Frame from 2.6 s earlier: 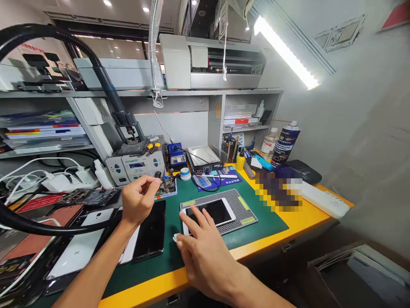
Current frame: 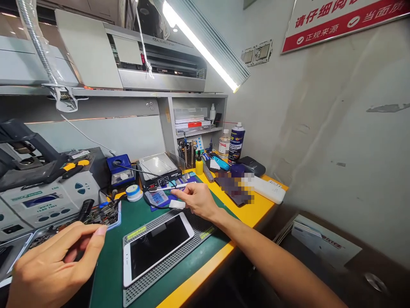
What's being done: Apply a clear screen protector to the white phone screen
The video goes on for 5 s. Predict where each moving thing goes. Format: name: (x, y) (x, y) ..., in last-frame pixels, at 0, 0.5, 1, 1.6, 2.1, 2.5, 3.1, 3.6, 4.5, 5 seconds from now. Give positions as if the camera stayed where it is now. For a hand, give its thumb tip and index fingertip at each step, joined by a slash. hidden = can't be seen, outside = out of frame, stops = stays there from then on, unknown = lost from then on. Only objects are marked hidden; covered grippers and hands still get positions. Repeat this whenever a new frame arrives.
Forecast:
clear screen protector: hidden hidden hidden hidden (183, 163) (183, 161) (180, 154) (133, 191) (110, 200) (104, 204)
right hand: (174, 190)/(187, 201) (192, 173)/(198, 189) (204, 170)/(203, 166) (182, 166)/(188, 172) (189, 166)/(188, 170) (188, 163)/(186, 166) (182, 151)/(183, 155) (144, 186)/(151, 187) (137, 196)/(140, 205) (136, 200)/(138, 204)

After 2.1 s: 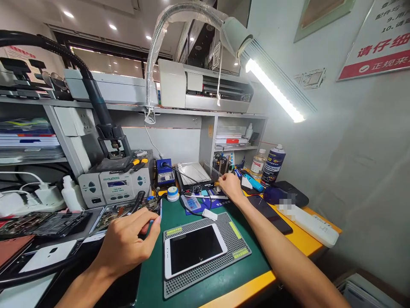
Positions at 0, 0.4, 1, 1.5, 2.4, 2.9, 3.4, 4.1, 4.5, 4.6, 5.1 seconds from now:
clear screen protector: (217, 175) (218, 174) (220, 167) (185, 192) (168, 196) (164, 198) (168, 205) (173, 206) (173, 208) (175, 212) (182, 219)
left hand: (156, 219)/(157, 225) (159, 220)/(159, 227) (160, 220)/(162, 222) (166, 209)/(169, 203) (163, 209)/(164, 211) (157, 205)/(157, 206) (154, 204)/(157, 206) (159, 212)/(162, 214) (163, 216)/(163, 224) (165, 220)/(164, 228) (169, 225)/(167, 233)
right hand: (222, 179)/(220, 183) (222, 177)/(219, 179) (223, 165)/(222, 168) (195, 190)/(197, 192) (187, 197)/(187, 206) (188, 201)/(186, 205) (188, 200)/(187, 206) (189, 199)/(189, 206) (185, 203)/(188, 213) (184, 205)/(186, 215) (178, 217)/(178, 225)

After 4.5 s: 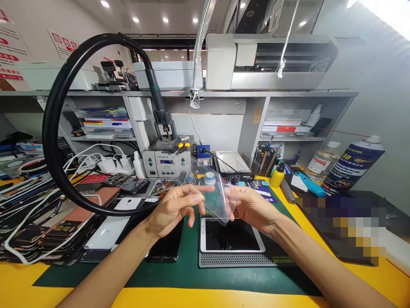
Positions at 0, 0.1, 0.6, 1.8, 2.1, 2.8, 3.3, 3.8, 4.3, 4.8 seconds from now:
clear screen protector: (212, 192) (214, 197) (221, 205) (212, 188) (211, 188) (214, 199) (220, 203) (207, 189) (210, 192) (211, 191)
left hand: (203, 197)/(203, 205) (204, 201)/(203, 209) (208, 207)/(206, 214) (202, 192)/(208, 195) (202, 191)/(207, 193) (207, 205)/(206, 216) (212, 206)/(218, 207) (210, 197)/(214, 199) (205, 192)/(204, 199) (205, 193)/(203, 198)
right hand: (225, 190)/(226, 201) (223, 192)/(225, 202) (217, 202)/(215, 209) (230, 182)/(220, 191) (230, 182)/(229, 187) (221, 197)/(221, 196) (214, 205)/(210, 212) (219, 196)/(212, 202) (218, 209)/(218, 178) (219, 211)/(216, 180)

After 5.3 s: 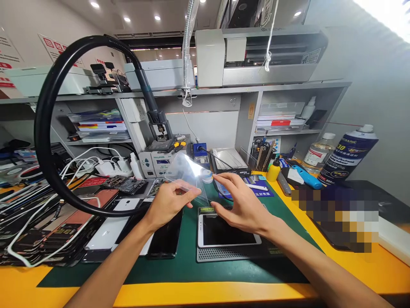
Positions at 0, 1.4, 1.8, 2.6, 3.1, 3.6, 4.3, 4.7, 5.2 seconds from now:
clear screen protector: (206, 186) (215, 185) (214, 186) (226, 173) (226, 165) (226, 167) stops
clear plastic backing film: (190, 171) (180, 175) (169, 174) (146, 188) (152, 188) (155, 189) (153, 189) (155, 191) (164, 189)
left hand: (200, 191)/(198, 193) (172, 175)/(169, 183) (162, 175)/(158, 183) (143, 171)/(143, 179) (144, 179)/(143, 179) (142, 184)/(147, 183) (141, 184)/(146, 177) (142, 183)/(147, 175) (151, 177)/(151, 171)
right hand: (217, 204)/(212, 177) (219, 196)/(215, 177) (220, 197)/(214, 178) (228, 187)/(223, 171) (231, 182)/(230, 165) (229, 184)/(228, 168) stops

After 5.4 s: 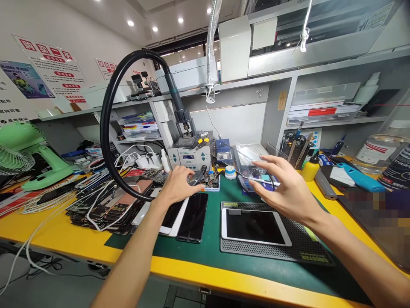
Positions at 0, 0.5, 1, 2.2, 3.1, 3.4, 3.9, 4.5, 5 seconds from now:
clear screen protector: (252, 163) (253, 163) (254, 162) (251, 193) (247, 198) (247, 199) (248, 202) stops
left hand: (200, 183)/(194, 175) (206, 185)/(207, 189) (183, 172)/(185, 173) (217, 200)/(221, 182) (229, 215)/(234, 182) (229, 215)/(232, 185) (229, 218)/(232, 190) (226, 217)/(228, 189) (225, 218)/(226, 191)
right hand: (255, 181)/(252, 165) (257, 180)/(253, 163) (257, 179)/(255, 162) (275, 216)/(257, 186) (274, 219)/(257, 186) (275, 218)/(258, 184) (270, 223)/(257, 185) (272, 223)/(262, 190) (273, 223)/(265, 192)

